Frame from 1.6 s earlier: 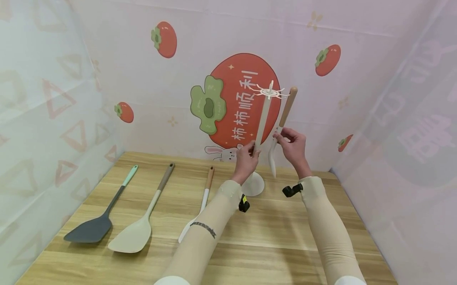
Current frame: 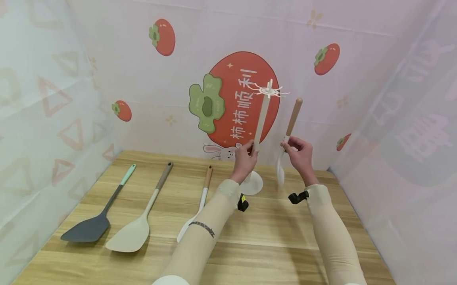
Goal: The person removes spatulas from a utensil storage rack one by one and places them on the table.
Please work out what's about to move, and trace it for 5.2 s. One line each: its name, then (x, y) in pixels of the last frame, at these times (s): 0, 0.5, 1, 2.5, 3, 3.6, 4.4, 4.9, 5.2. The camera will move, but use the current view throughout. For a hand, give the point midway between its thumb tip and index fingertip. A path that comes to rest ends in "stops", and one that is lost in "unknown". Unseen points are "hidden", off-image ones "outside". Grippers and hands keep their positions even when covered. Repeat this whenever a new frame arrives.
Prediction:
white spatula with wooden handle: (286, 141) (288, 148) (295, 155) (307, 173) (309, 183) (313, 196) (315, 207) (314, 210) (313, 211)
right hand: (281, 142) (284, 147) (290, 154) (304, 168) (305, 178) (308, 190) (309, 202) (308, 207) (307, 208)

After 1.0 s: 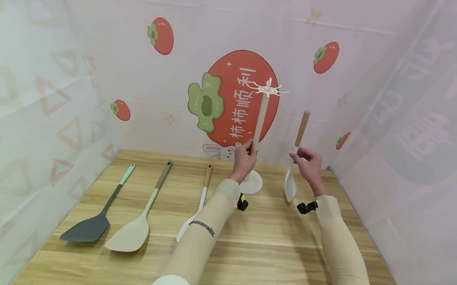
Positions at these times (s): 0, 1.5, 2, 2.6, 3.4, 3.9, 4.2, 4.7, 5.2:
white spatula with wooden handle: (294, 154) (307, 172) (309, 182) (312, 194) (314, 206) (313, 209) stops
right hand: (290, 153) (303, 167) (304, 177) (307, 189) (309, 201) (307, 206) (306, 207) stops

